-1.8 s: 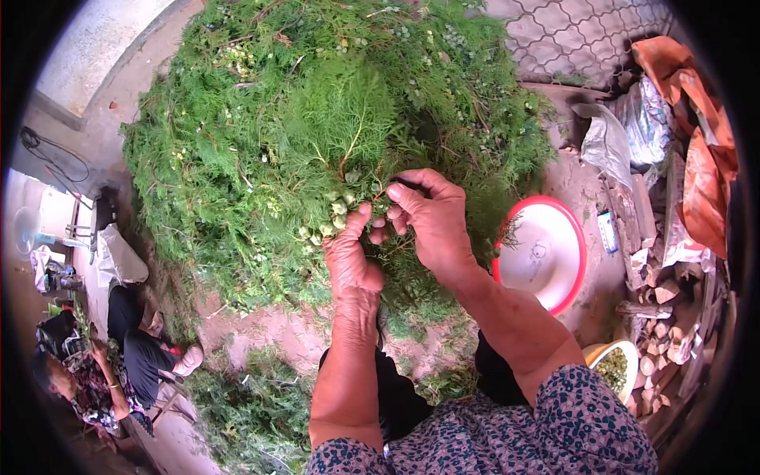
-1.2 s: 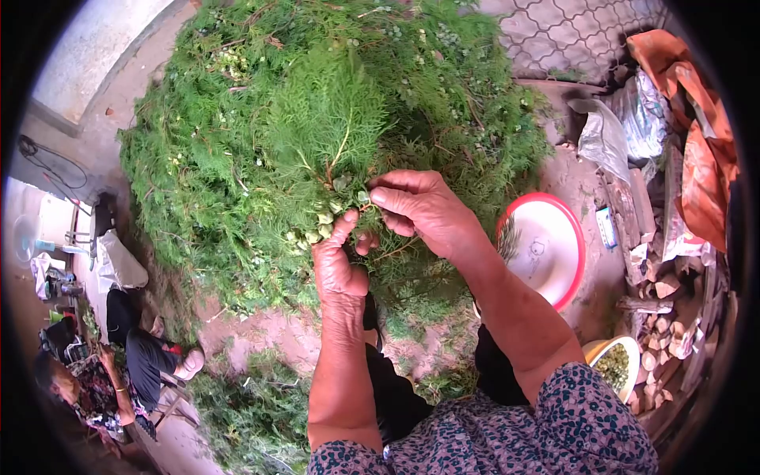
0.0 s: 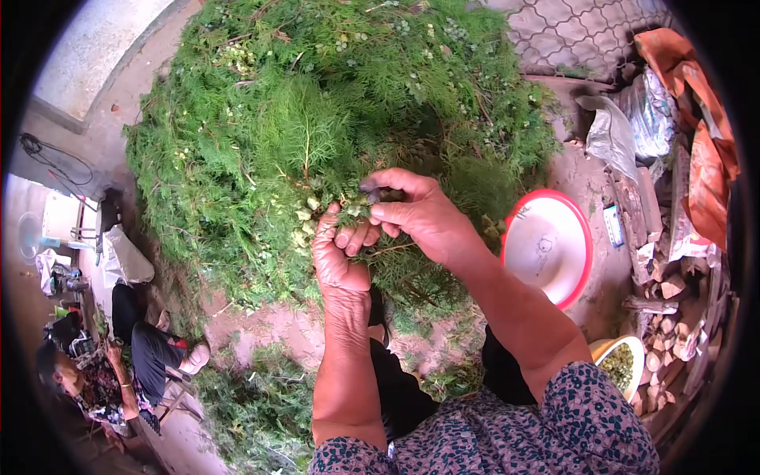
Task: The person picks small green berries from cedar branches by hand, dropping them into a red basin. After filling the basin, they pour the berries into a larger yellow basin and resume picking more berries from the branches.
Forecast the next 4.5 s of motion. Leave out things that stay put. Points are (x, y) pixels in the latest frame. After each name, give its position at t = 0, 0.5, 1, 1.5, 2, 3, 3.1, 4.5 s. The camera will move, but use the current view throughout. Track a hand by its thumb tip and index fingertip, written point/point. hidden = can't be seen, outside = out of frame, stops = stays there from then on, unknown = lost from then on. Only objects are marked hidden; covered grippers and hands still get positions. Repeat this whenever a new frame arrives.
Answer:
cedar branch with green berries: (332, 202) (341, 198) (331, 199) (351, 198) (363, 207) (371, 209) (368, 208) (319, 217)
left hand: (328, 206)/(333, 209) (339, 202)/(353, 211) (335, 204)/(339, 204) (361, 203)/(359, 213) (373, 209)/(373, 210) (351, 208)/(356, 205) (342, 209)/(350, 207) (280, 230)/(298, 225)
right hand: (376, 210)/(368, 190) (386, 191)/(381, 189) (390, 185)/(386, 177) (386, 193)/(386, 183) (407, 192)/(400, 200) (555, 265)/(553, 257) (553, 273)/(552, 266) (436, 183)/(433, 188)

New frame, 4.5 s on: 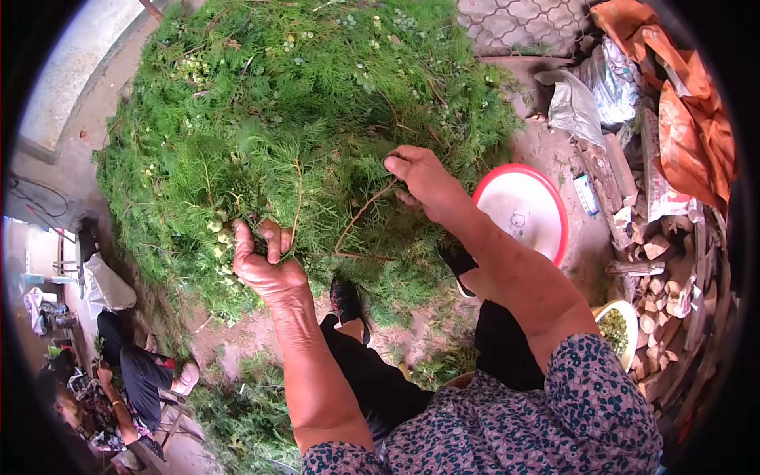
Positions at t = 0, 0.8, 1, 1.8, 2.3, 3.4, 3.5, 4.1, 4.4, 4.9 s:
cedar branch with green berries: (271, 208) (268, 210) (270, 208) (276, 204) (302, 198) (343, 195) (348, 193) (341, 192) (335, 192) (347, 192)
left hand: (234, 224)/(250, 217) (227, 228)/(243, 226) (229, 227)/(245, 225) (236, 221)/(254, 221) (280, 204)/(305, 208) (351, 205)/(350, 203) (355, 206)/(354, 203) (341, 206)/(338, 202) (335, 203)/(334, 201) (339, 204)/(344, 207)
right hand: (385, 162)/(384, 168) (390, 155)/(387, 159) (397, 144)/(395, 155) (432, 122)/(424, 123) (358, 184)/(352, 184) (362, 192)/(354, 172) (364, 189)/(360, 172) (360, 190)/(360, 188) (375, 175)/(368, 170) (368, 191)/(359, 195)

